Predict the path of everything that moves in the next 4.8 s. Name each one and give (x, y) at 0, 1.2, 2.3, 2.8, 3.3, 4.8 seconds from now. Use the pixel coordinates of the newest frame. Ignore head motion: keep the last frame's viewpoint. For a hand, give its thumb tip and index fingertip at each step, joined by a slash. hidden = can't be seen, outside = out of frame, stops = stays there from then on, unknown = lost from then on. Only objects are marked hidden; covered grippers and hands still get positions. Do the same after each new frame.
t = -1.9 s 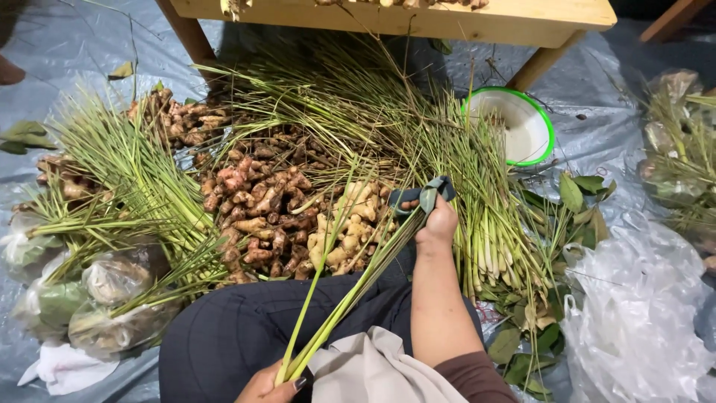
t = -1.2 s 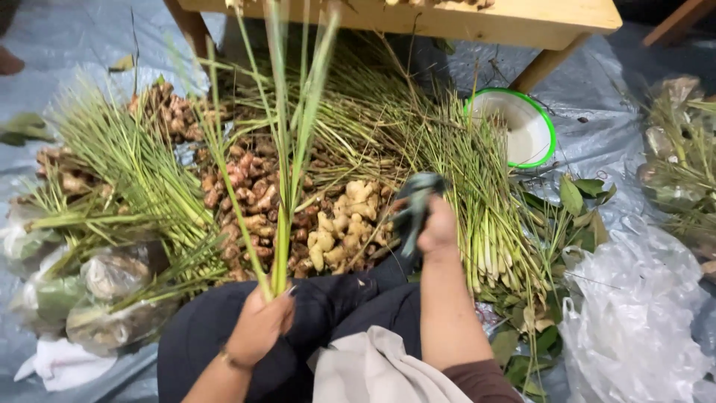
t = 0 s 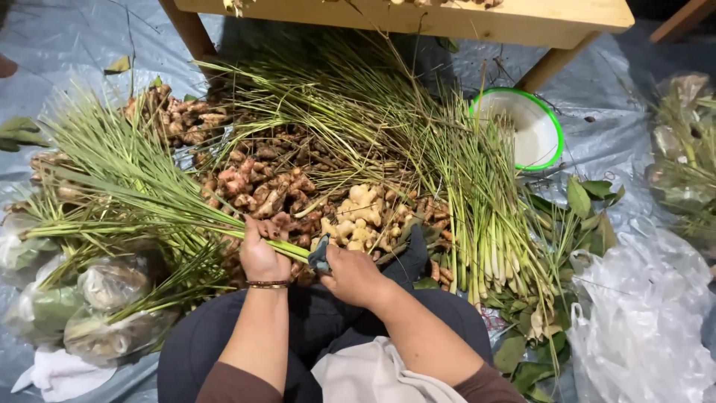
long leafy lemongrass bunch: (173, 204) (157, 182) (322, 207) (293, 160) (265, 154) (238, 139)
blue-grey cloth: (320, 256) (352, 255) (360, 311) (334, 221) stops
left hand: (240, 219)/(260, 241) (270, 223)/(276, 254) (346, 331)/(344, 318) (332, 237)/(325, 230) (310, 225)/(317, 224) (312, 210)/(315, 216)
right hand: (321, 276)/(333, 261) (355, 260)/(353, 258) (474, 310)/(473, 295) (479, 303)/(482, 296) (503, 309)/(501, 305) (341, 245)/(342, 234)

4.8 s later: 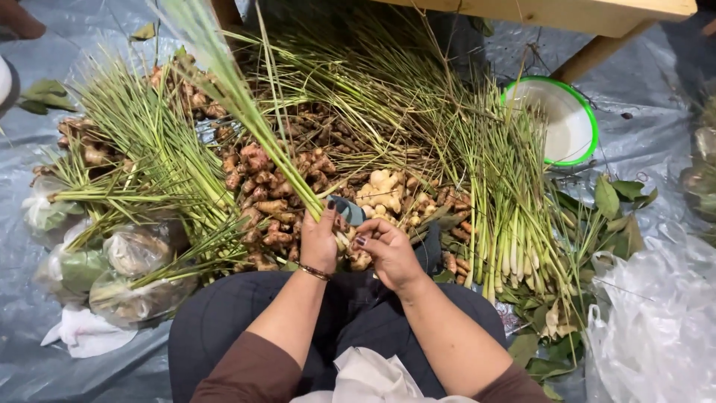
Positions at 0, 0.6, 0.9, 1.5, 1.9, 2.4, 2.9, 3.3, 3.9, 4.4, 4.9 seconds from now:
long leafy lemongrass bunch: (257, 123) (206, 145) (202, 151) (224, 224) (217, 237) (229, 219) (212, 214) (194, 232) (251, 149) (319, 113) (148, 120)
blue-grey cloth: (347, 210) (345, 210) (349, 211) (340, 208) (345, 223) (342, 211) (347, 211) (344, 211) (344, 214) (332, 212) (340, 222)
red rubber band: hidden hidden hidden hidden (338, 259) (364, 240) (365, 238) (366, 236) hidden hidden hidden
left hand: (330, 201)/(332, 207) (308, 199)/(322, 215) (336, 208)/(335, 218) (343, 212)/(347, 220) (298, 201)/(306, 211) (329, 231)/(334, 239) (335, 229)/(337, 239) (351, 232)/(351, 244) (346, 223)/(345, 220) (361, 226)/(364, 211) (253, 198)/(260, 200)
right hand: (358, 239)/(360, 227) (355, 239)/(365, 214) (343, 240)/(348, 226) (364, 235)/(381, 204) (337, 266)/(343, 265) (395, 250)/(387, 220) (385, 243)/(373, 221) (373, 238)/(367, 222) (348, 259)/(347, 237) (358, 243)/(362, 211) (346, 261)/(340, 238)

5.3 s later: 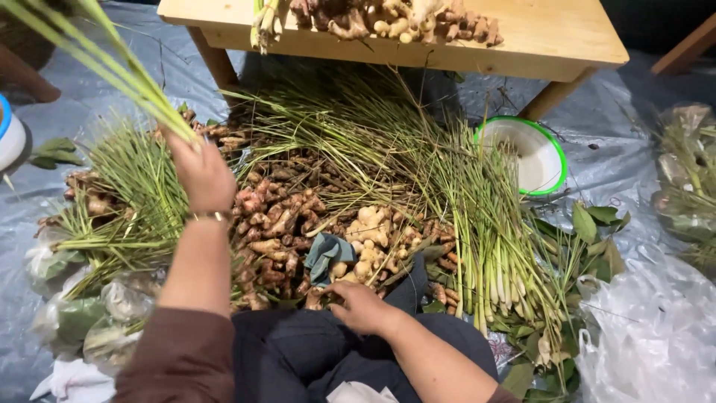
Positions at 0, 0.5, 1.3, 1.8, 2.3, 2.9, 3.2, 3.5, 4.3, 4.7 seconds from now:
long leafy lemongrass bunch: (112, 67) outside (239, 30) stops
blue-grey cloth: (328, 255) (328, 255) (328, 255) (328, 255) (342, 255) (351, 255) (364, 273) (366, 281) (362, 297) (365, 295)
large loose bunch of lemongrass: (145, 185) (145, 185) (145, 185) (145, 185) (145, 185) (145, 185) (145, 185) (145, 185) (165, 200) (166, 187)
left hand: (205, 138)/(158, 106) (242, 20)/outside (237, 49)/(225, 36) (305, 181)/(312, 174) (347, 271)/(344, 254) (218, 239)/(213, 235) (174, 243)/(171, 236) (195, 249)/(178, 249) (220, 238)/(176, 252) (206, 246)/(165, 240)
right hand: (336, 309)/(326, 292) (337, 311)/(329, 296) (337, 311)/(327, 296) (345, 289)/(344, 276) (343, 286)/(347, 277) (373, 252)/(373, 259) (378, 252)/(384, 249) (371, 255)/(372, 240) (357, 267)/(355, 253) (366, 268)/(362, 257)

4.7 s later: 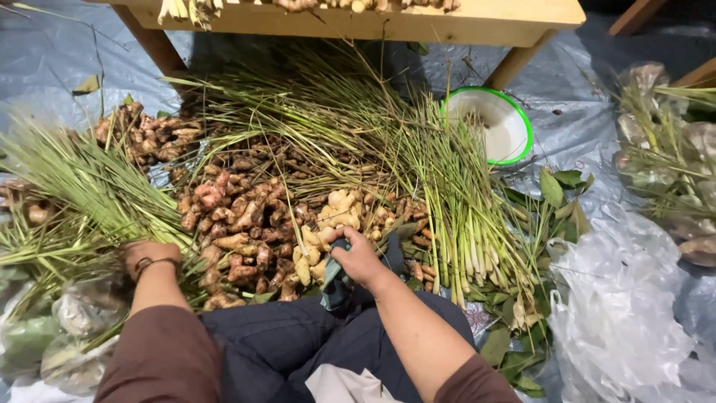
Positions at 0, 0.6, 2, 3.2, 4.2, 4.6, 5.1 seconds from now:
blue-grey cloth: (338, 280) (335, 279) (332, 276) (323, 303) (319, 286) (323, 297) (327, 295)
short tied lemongrass bundle: hidden hidden hidden (250, 183) (305, 201) (266, 179) (238, 147)
large loose bunch of lemongrass: (89, 190) (54, 172) (113, 182) (103, 195) stops
left hand: (167, 249)/(121, 247) (132, 227)/(103, 239) (175, 246)/(169, 250) (308, 249)/(308, 237) (310, 250)/(310, 256) (286, 230)/(289, 231) (254, 201)/(234, 184)
right hand: (336, 254)/(330, 243) (333, 255)/(328, 243) (325, 262)/(319, 250) (310, 270)/(309, 265) (312, 282)/(313, 280) (312, 277)/(308, 272) (315, 278)/(310, 272)

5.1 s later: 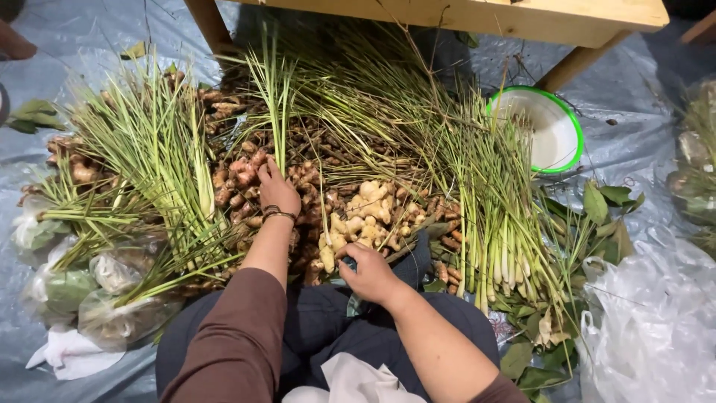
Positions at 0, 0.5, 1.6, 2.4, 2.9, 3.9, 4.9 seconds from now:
blue-grey cloth: (351, 282) (350, 287) (351, 277) (363, 240) (360, 235) (350, 225) (372, 241)
short tied lemongrass bundle: (277, 123) (297, 132) (299, 143) stops
single lemongrass stalk: (200, 168) (200, 168) (208, 114) (384, 130) (343, 130) (306, 140) (307, 129)
left hand: (287, 180)/(269, 160) (307, 196)/(291, 179) (239, 200)/(238, 188) (358, 254)/(354, 246) (349, 254)/(349, 240) (346, 231)/(340, 233) (318, 213)/(330, 217)
right hand: (341, 264)/(336, 258) (342, 265)/(336, 261) (345, 252)/(341, 238) (348, 242)/(350, 240) (366, 225)/(358, 210) (366, 238)/(368, 227) (391, 225)/(394, 226)

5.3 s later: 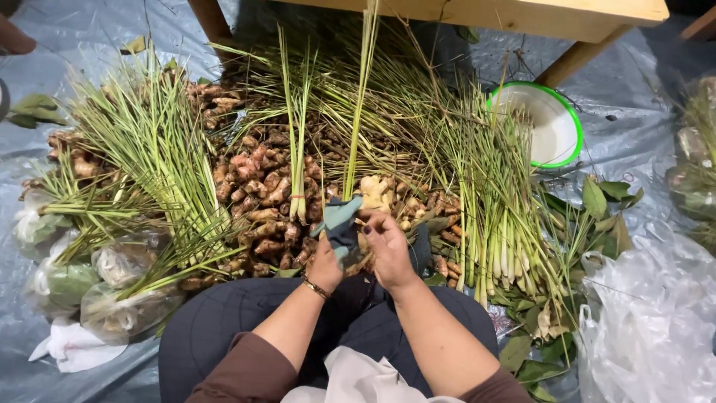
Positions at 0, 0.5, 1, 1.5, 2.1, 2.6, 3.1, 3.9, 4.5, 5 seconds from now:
blue-grey cloth: (340, 224) (361, 229) (401, 213) (452, 202) (506, 206) (365, 218) (351, 221) (374, 220) (363, 226) (345, 216)
single lemongrass stalk: (359, 106) (419, 128) (436, 168) (431, 234) (327, 183) (377, 114) (276, 141) (343, 182) (321, 166) (277, 157)
left hand: (350, 246)/(353, 237) (360, 252)/(371, 250) (374, 260)/(371, 274) (370, 305)/(365, 307) (300, 290)/(306, 288) (355, 244)/(365, 244) (340, 220)/(342, 215) (359, 232)/(362, 226) (347, 223)/(348, 227) (332, 215)/(333, 218)
right hand: (362, 227)/(364, 228) (366, 221)/(358, 228) (407, 197)/(403, 213) (464, 200)/(453, 194) (497, 195)/(494, 191) (357, 224)/(346, 233) (346, 241)/(349, 260) (379, 197)/(365, 225) (381, 222)/(388, 187) (346, 242)/(344, 250)

